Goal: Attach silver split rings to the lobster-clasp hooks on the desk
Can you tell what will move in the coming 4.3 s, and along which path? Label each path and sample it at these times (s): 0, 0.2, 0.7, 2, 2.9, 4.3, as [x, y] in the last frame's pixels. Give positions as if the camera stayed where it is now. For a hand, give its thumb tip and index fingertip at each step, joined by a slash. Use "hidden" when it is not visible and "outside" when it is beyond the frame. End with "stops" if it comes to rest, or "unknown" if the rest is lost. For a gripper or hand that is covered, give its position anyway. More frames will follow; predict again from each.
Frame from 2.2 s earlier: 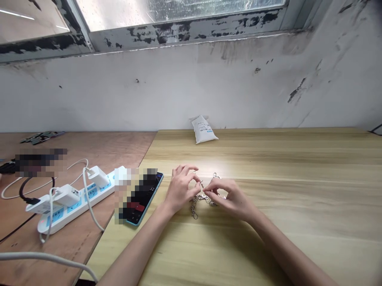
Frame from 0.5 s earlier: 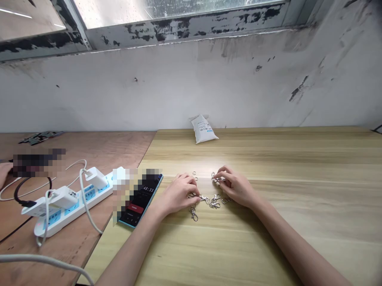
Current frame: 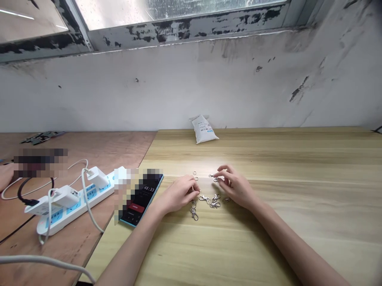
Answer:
silver lobster-clasp hook: [195, 195] [199, 188] [203, 183] [206, 192] [204, 191] [216, 183]
left hand: [199, 192]/[198, 196] [202, 188]/[202, 192] [205, 184]/[205, 181] [207, 192]/[208, 197] [202, 191]/[202, 194] [193, 187]/[195, 191]
right hand: [219, 179]/[215, 180] [211, 187]/[208, 188] [205, 189]/[202, 193] [208, 193]/[212, 200] [207, 189]/[208, 195] [218, 179]/[216, 182]

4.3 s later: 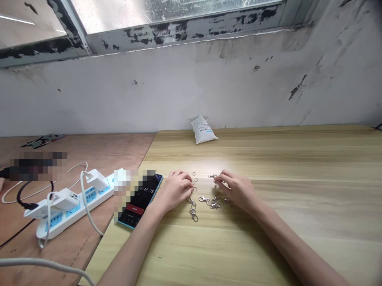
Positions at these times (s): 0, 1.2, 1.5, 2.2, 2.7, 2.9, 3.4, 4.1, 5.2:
silver lobster-clasp hook: [193, 207] [197, 196] [204, 187] [203, 191] [205, 186] [205, 184] [202, 188] stops
left hand: [193, 188]/[194, 192] [201, 194]/[200, 198] [205, 188]/[208, 191] [202, 186]/[204, 190] [202, 186]/[205, 188] [204, 185]/[204, 183] [204, 186]/[204, 192] [203, 193]/[202, 197] [204, 190]/[205, 194]
right hand: [218, 180]/[216, 183] [215, 188]/[209, 188] [205, 191]/[203, 195] [205, 189]/[204, 195] [207, 184]/[207, 192] [207, 185]/[206, 191] [206, 191]/[201, 193] [206, 192]/[204, 196] [205, 191]/[205, 196]

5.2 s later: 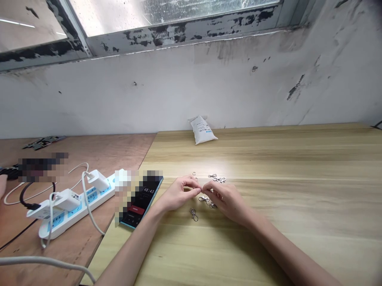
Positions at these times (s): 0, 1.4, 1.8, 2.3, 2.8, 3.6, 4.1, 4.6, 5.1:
silver lobster-clasp hook: [202, 190] [202, 190] [203, 188] [197, 183] [200, 188] [209, 184] hidden hidden hidden
silver lobster-clasp hook: [195, 216] [195, 216] [195, 216] [195, 216] [195, 216] [198, 210] [197, 192] [203, 186] [203, 192]
left hand: [204, 189]/[205, 194] [202, 190]/[203, 196] [198, 184]/[200, 186] [194, 182]/[196, 185] [198, 183]/[200, 185] [199, 210]/[199, 211] [200, 186]/[203, 188] [202, 188]/[204, 188] [203, 194]/[204, 197]
right hand: [205, 191]/[204, 195] [205, 192]/[205, 195] [203, 187]/[207, 188] [210, 181]/[209, 176] [204, 190]/[203, 195] [210, 185]/[209, 188] [201, 196]/[197, 194] [205, 187]/[205, 193] [205, 194]/[207, 199]

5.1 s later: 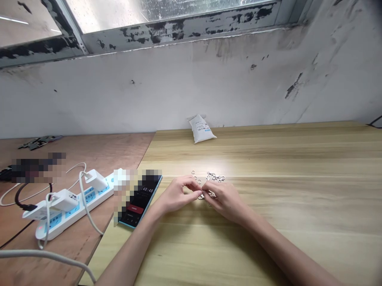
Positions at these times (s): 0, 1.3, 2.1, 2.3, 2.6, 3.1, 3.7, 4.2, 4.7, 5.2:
silver lobster-clasp hook: [202, 191] [201, 187] [202, 186] [200, 185] [202, 184] [204, 184] [212, 181] hidden hidden hidden
silver lobster-clasp hook: [201, 197] [201, 197] [201, 197] [201, 197] [201, 197] [201, 197] [201, 197] [204, 195] [202, 183] [204, 183]
left hand: [201, 192]/[203, 195] [198, 186]/[199, 188] [197, 183]/[197, 186] [197, 182]/[197, 185] [198, 184]/[199, 185] [197, 182]/[199, 184] [190, 184]/[191, 186] [206, 195]/[204, 199] [202, 183]/[202, 185] [200, 183]/[203, 181]
right hand: [204, 192]/[206, 197] [203, 188]/[208, 201] [201, 189]/[203, 186] [204, 186]/[207, 192] [204, 185]/[207, 193] [207, 182]/[208, 194] [214, 178]/[218, 185] [213, 178]/[216, 184] [203, 186]/[201, 190] [205, 185]/[208, 195]

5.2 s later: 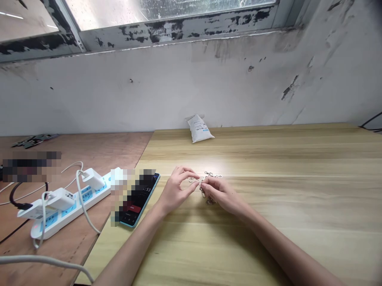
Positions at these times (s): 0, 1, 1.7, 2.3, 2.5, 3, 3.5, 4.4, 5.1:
silver lobster-clasp hook: [210, 198] [210, 198] [210, 198] [210, 198] [210, 197] [205, 193] [206, 197] [200, 185] [201, 185]
left hand: [198, 182]/[201, 180] [198, 185]/[203, 187] [196, 181]/[199, 182] [189, 183]/[194, 182] [211, 200]/[213, 195] [202, 194]/[203, 197] [204, 197]/[202, 198] [199, 184]/[201, 184] [201, 187]/[204, 184]
right hand: [202, 184]/[205, 194] [203, 185]/[208, 195] [206, 183]/[204, 187] [211, 177]/[207, 178] [210, 179]/[206, 175] [212, 177]/[209, 178] [213, 180]/[205, 179] [203, 187]/[202, 192] [204, 186]/[204, 190]

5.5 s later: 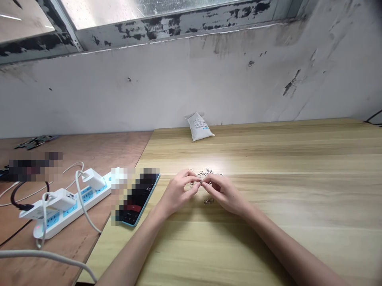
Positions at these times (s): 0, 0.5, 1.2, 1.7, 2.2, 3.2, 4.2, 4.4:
silver lobster-clasp hook: [201, 183] [201, 183] [203, 185] [205, 188] [204, 182] [201, 182] [209, 181] [203, 180]
right hand: [204, 184]/[204, 190] [204, 184]/[206, 190] [203, 185]/[205, 193] [209, 189]/[214, 195] [205, 179]/[210, 191] [204, 182]/[205, 189] [209, 178]/[210, 185] [206, 179]/[202, 181]

